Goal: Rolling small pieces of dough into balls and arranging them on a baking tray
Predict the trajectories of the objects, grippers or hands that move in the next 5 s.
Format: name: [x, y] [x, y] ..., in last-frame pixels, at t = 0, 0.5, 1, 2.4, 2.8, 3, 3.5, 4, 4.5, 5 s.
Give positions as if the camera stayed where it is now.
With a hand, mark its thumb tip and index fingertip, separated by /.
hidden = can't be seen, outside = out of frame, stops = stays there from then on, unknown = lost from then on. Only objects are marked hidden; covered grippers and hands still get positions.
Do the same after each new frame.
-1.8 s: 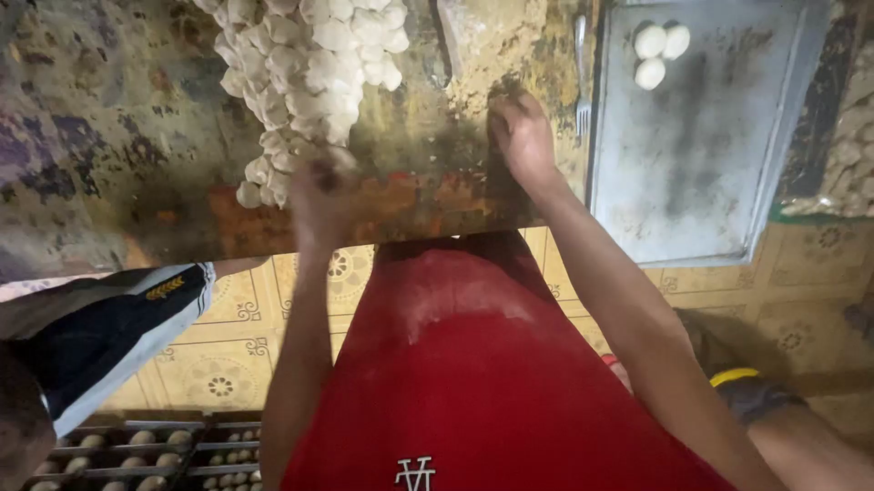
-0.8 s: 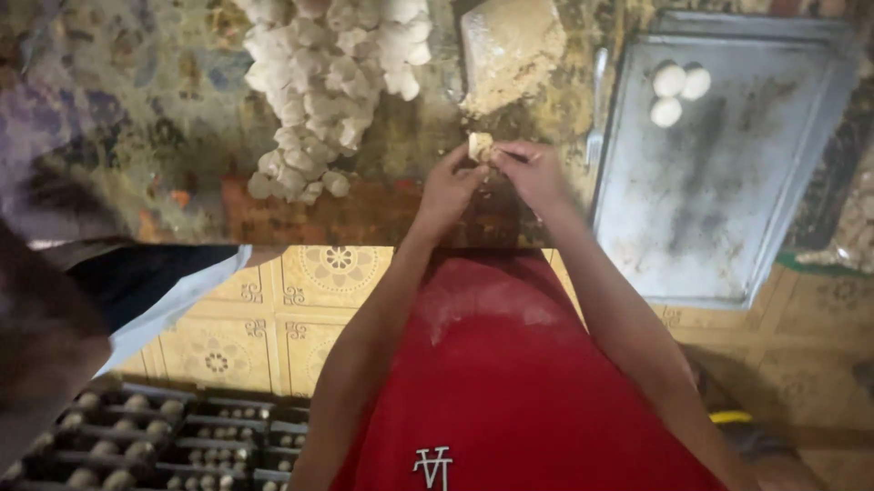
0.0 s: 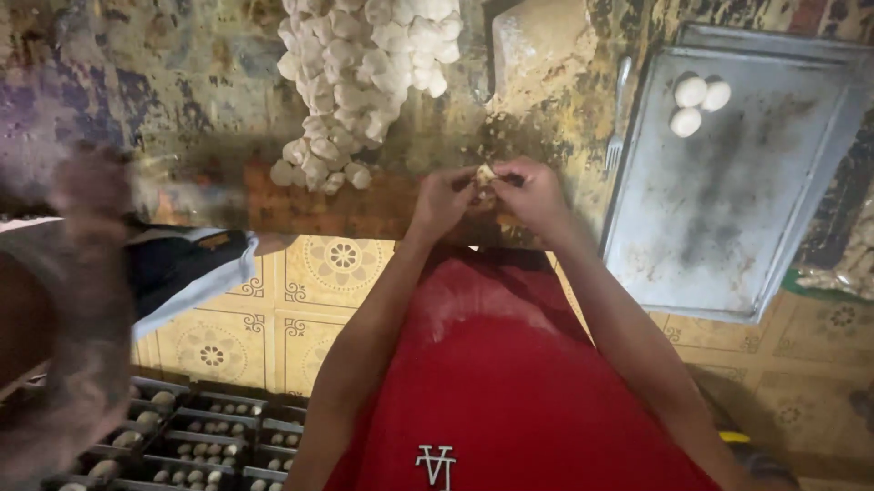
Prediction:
small white dough ball: [485, 175] [491, 184] [480, 212] [722, 109] [704, 124] stops
small white dough ball: hidden hidden hidden hidden [379, 163] [415, 187] [453, 214] [498, 160] [481, 182] [470, 198]
left hand: [483, 189]/[487, 169] [500, 191]/[493, 179] [479, 213]/[481, 202] [465, 190]/[460, 185] [380, 171]/[377, 162] [420, 197]/[411, 181] [460, 228]/[459, 211] [496, 175]/[492, 162] [490, 201]/[487, 180] [480, 202]/[471, 187]
right hand: [491, 186]/[490, 169] [498, 206]/[493, 182] [482, 215]/[488, 210] [712, 132]/[724, 111] [545, 180]/[545, 167] [521, 136]/[522, 114] [514, 100]/[518, 107] [521, 174]/[522, 161] [496, 193]/[499, 173] [478, 210]/[476, 211]

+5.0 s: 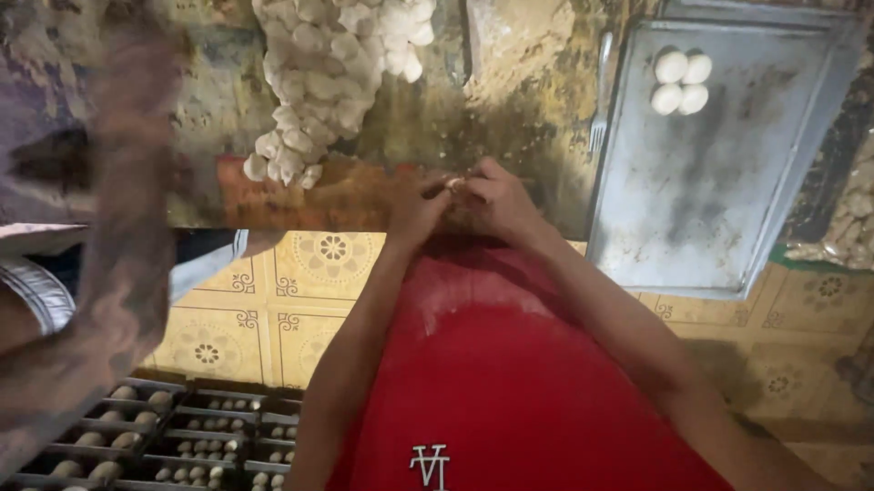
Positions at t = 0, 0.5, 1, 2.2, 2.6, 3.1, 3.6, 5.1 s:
small white dough ball: [455, 184] [462, 193] [460, 195] [719, 73] stops
small white dough ball: hidden hidden hidden [299, 160] [405, 213] [460, 181] [468, 149] [470, 201]
left hand: [465, 188]/[456, 173] [465, 192]/[463, 182] [450, 178]/[446, 148] [294, 165]/[291, 156] [413, 215]/[406, 202] [464, 185]/[458, 177] [476, 162]/[469, 148] [473, 209]/[477, 196]
right hand: [462, 197]/[461, 197] [470, 200]/[470, 196] [460, 201]/[467, 182] [544, 159]/[536, 152] [466, 100]/[478, 97] [490, 121]/[498, 125] [492, 173]/[485, 155] [473, 204]/[475, 198]

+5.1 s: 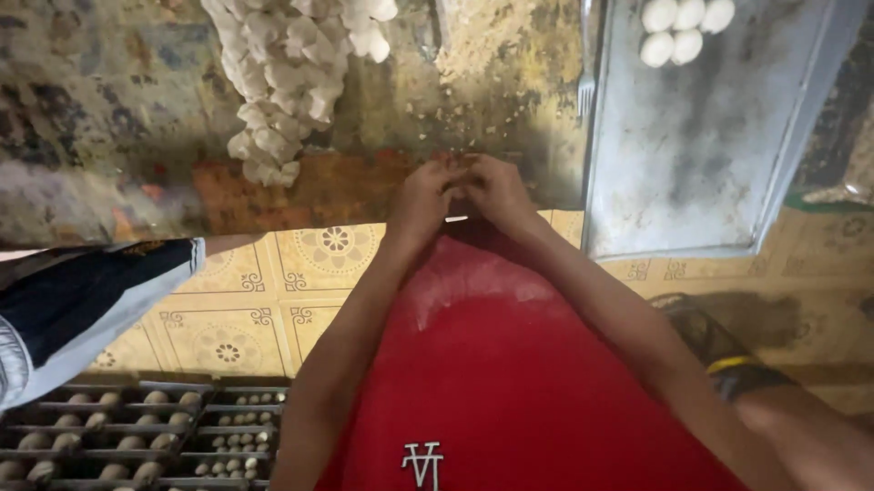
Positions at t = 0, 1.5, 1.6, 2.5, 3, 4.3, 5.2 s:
small white dough ball: [456, 181] [713, 46] stops
small white dough ball: hidden hidden hidden [420, 211] [440, 126] [454, 171] [554, 132]
left hand: [458, 190]/[461, 176] [378, 162]/[380, 149] [317, 154]/[306, 142] [426, 210]/[426, 202] [440, 140]/[440, 131] [454, 179]/[455, 165] [451, 164]/[455, 139]
right hand: [458, 185]/[459, 179] [701, 92]/[710, 88] [634, 122]/[627, 122] [438, 61]/[452, 71] [469, 121]/[467, 111] [465, 179]/[461, 176] [559, 134]/[563, 127]

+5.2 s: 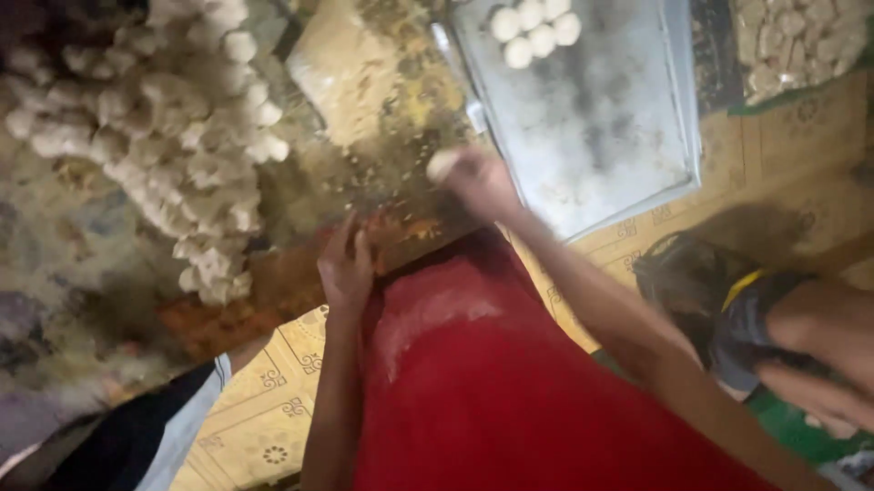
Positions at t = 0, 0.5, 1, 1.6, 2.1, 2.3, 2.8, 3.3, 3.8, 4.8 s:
small white dough ball: [442, 166] outside [575, 1] stops
small white dough ball: hidden hidden [230, 267] [364, 277] [352, 217] [361, 212] [346, 250] [329, 242] [322, 220] [364, 234]
left hand: [360, 232]/[354, 211] [356, 234]/[352, 220] [224, 277]/[218, 281] [366, 285]/[356, 274] [356, 227]/[352, 235] [354, 223]/[348, 217] [336, 260]/[332, 251] [324, 252]/[320, 247] [322, 229]/[318, 219] [366, 254]/[357, 234]
right hand: [443, 170]/[446, 160] [566, 14]/[566, 3] [425, 169]/[412, 162] [312, 157]/[317, 151] [354, 171]/[354, 174] [361, 194]/[350, 179] [320, 206]/[322, 199] [327, 225]/[328, 214] [346, 246]/[318, 235] [365, 245]/[358, 243]

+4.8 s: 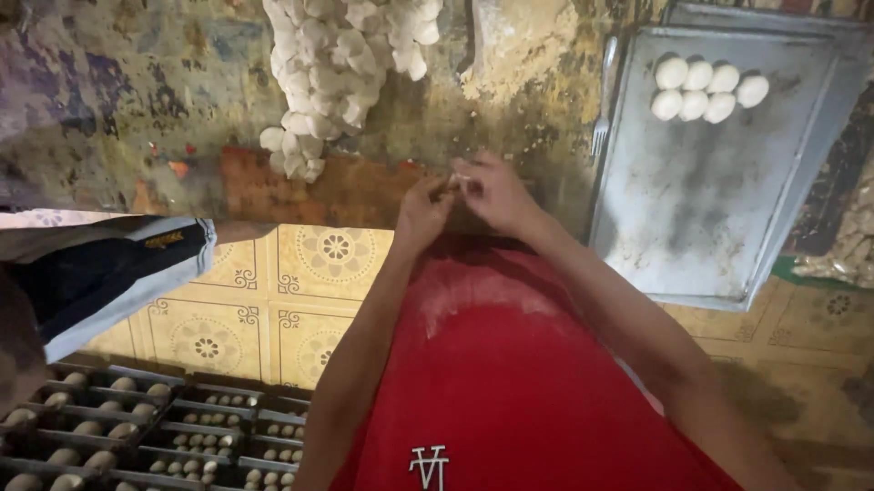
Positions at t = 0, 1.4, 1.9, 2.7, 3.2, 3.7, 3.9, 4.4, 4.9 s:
small white dough ball: [456, 181] [760, 113] [737, 112] stops
small white dough ball: hidden hidden hidden [304, 159] [448, 201] [442, 152] [441, 139] [484, 151] [460, 178]
left hand: [457, 197]/[460, 175] [507, 182]/[514, 162] [377, 168]/[374, 156] [340, 165]/[318, 151] [459, 206]/[453, 196] [460, 165]/[453, 151] [455, 143]/[449, 140] [491, 170]/[485, 157] [462, 186]/[469, 166]
right hand: [462, 189]/[457, 183] [769, 120]/[783, 111] [699, 146]/[709, 135] [494, 97]/[498, 77] [496, 82]/[497, 89] [489, 148]/[482, 128] [472, 185]/[457, 150] [489, 173]/[487, 155] [475, 181]/[469, 176]

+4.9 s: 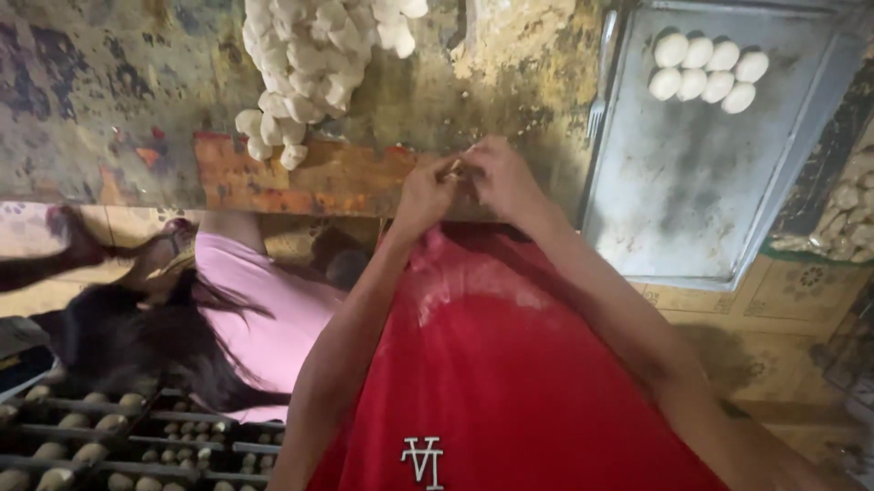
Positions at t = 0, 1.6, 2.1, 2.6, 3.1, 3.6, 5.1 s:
small white dough ball: [456, 170] [775, 54] [770, 62] stops
small white dough ball: hidden hidden [328, 140] [405, 203] [442, 135] [446, 129] [460, 172]
left hand: [457, 176]/[464, 155] [452, 165]/[452, 154] [330, 151]/[323, 149] [415, 212]/[409, 198] [449, 145]/[442, 142] [454, 148]/[452, 128] [450, 162]/[453, 123]
right hand: [471, 171]/[464, 165] [739, 73]/[773, 63] [515, 131]/[509, 128] [439, 76]/[453, 69] [471, 88]/[471, 89] [460, 140]/[457, 117] [464, 174]/[462, 159]

